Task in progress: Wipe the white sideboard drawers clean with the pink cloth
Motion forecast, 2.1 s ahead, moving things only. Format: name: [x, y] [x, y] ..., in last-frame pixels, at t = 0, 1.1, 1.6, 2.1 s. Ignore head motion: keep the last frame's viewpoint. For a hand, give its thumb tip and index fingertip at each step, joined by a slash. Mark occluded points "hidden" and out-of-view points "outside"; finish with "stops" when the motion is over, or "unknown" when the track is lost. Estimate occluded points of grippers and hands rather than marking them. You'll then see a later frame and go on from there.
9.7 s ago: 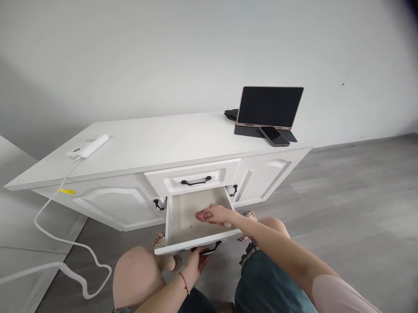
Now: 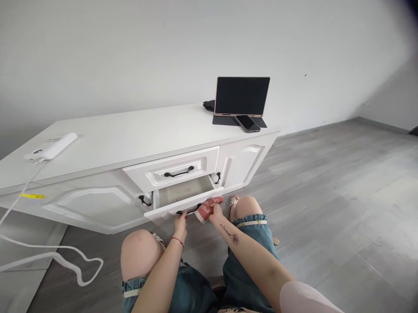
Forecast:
pink patterned cloth: hidden [171, 224] [160, 220] [194, 201]
left hand: [187, 210]/[185, 214] [169, 222]/[170, 221] unknown

